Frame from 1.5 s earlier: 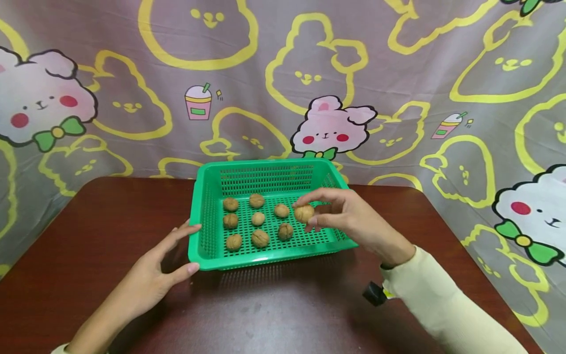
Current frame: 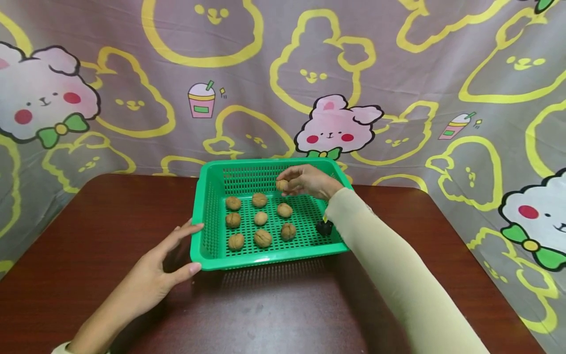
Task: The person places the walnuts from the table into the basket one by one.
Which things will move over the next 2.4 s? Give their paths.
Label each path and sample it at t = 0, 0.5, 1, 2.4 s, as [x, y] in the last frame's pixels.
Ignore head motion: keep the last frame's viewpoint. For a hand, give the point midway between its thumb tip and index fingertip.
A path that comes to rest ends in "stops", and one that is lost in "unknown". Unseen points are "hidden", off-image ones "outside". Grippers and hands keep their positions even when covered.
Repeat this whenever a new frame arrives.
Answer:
light brown walnut: [282, 185] [283, 196] stops
right hand: [280, 183] [280, 193] [279, 196] [288, 180]

